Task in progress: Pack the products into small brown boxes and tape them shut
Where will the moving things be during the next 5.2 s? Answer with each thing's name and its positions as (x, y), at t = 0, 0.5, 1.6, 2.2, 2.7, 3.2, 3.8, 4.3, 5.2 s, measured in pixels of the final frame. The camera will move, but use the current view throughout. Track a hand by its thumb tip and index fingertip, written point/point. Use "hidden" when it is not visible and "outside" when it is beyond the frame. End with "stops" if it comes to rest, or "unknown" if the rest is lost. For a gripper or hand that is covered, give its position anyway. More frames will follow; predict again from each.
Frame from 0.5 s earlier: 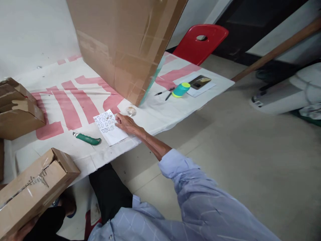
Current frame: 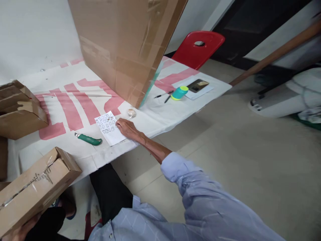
small brown cardboard box: hidden (46, 185) (46, 199) (49, 198) (49, 200) (51, 201) (49, 205) (49, 199) (43, 202)
green utility knife: (89, 139) (89, 139) (89, 139) (94, 143) (91, 139) (59, 173) (47, 185) (63, 166) (73, 178)
right hand: (118, 125)/(116, 128) (118, 129)/(116, 130) (74, 180)/(69, 175) (89, 158)/(89, 155) (93, 148)/(93, 149) (41, 199)/(51, 197) (34, 203)/(43, 197) (55, 175)/(59, 171) (61, 181)/(54, 179)

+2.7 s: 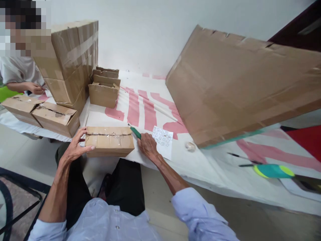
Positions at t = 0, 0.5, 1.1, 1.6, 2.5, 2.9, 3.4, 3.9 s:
green utility knife: (136, 133) (118, 133) (107, 133) (125, 131) (136, 141) (139, 144) stops
left hand: (94, 146)/(91, 135) (95, 148)/(91, 136) (95, 148)/(91, 136) (94, 145)/(90, 135) (97, 150)/(91, 125) (98, 151)/(92, 126) (95, 154)/(91, 126) (95, 155)/(90, 126)
right hand: (140, 139)/(139, 139) (123, 134)/(122, 139) (112, 134)/(112, 136) (127, 130)/(128, 130) (128, 136)/(122, 132) (97, 141)/(96, 142) (110, 153)/(106, 154) (115, 148)/(109, 149)

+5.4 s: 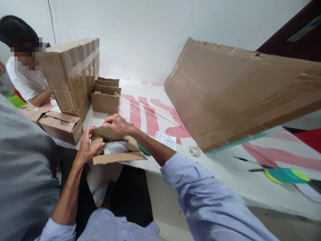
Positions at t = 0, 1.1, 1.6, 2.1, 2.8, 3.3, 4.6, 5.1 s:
pink pack of wipes: (115, 148) (115, 148) (111, 148) (112, 147) (118, 119) (114, 82) (126, 63) (126, 79)
left hand: (103, 143)/(96, 129) (99, 132)/(96, 134) (102, 143)/(91, 127) (106, 160)/(99, 132) (115, 127)/(104, 97) (101, 88)/(99, 81) unknown
right hand: (103, 126)/(104, 130) (103, 121)/(104, 126) (116, 148)/(111, 146) (116, 151)/(113, 145) (121, 116)/(115, 102) (128, 88)/(123, 81) (137, 78)/(133, 71) (136, 90)/(133, 83)

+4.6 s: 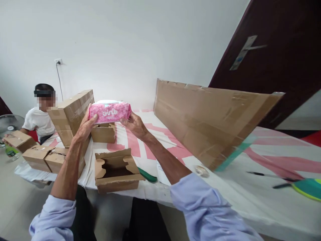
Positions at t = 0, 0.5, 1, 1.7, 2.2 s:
small brown cardboard box: (117, 173) (117, 173) (117, 173) (117, 173) (159, 180)
pink pack of wipes: (110, 112) (115, 119) (116, 120) (106, 138) (106, 136)
small brown cardboard box: (61, 161) (61, 161) (61, 161) (61, 161) (112, 156)
right hand: (118, 120)/(118, 114) (123, 126)/(121, 120) (139, 132)/(134, 125) (156, 136)/(151, 127) (173, 172)/(168, 175)

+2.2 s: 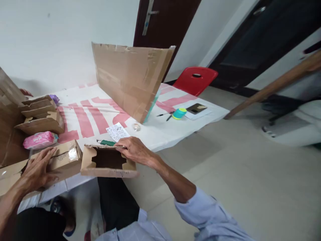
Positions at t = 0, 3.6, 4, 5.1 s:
small brown cardboard box: (56, 163) (74, 181) stops
open brown box with raised flaps: (42, 123) (41, 142) (43, 133) hidden
small open brown box: (38, 104) (38, 104) (49, 106) (56, 99)
left hand: (53, 173)/(59, 149) (54, 152)/(52, 149) (54, 146)/(52, 143) unknown
right hand: (116, 148)/(114, 152) (79, 158)/(73, 156) stops

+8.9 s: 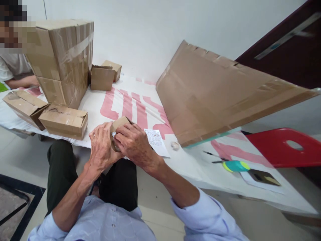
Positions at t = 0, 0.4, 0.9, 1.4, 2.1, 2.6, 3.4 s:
small brown cardboard box: (121, 134) (123, 134) (123, 134) (112, 132) (110, 131) (109, 131) (112, 131)
left hand: (118, 144)/(113, 123) (118, 144)/(115, 123) (123, 145)/(117, 124) (112, 145)/(97, 118) (108, 143)/(93, 114) (107, 142)/(92, 112) (107, 139)/(97, 112)
right hand: (115, 136)/(115, 141) (116, 135)/(116, 139) (121, 134)/(121, 141) (176, 123)/(176, 129) (160, 141)/(158, 143) (155, 141)/(153, 143) (145, 144)/(145, 141)

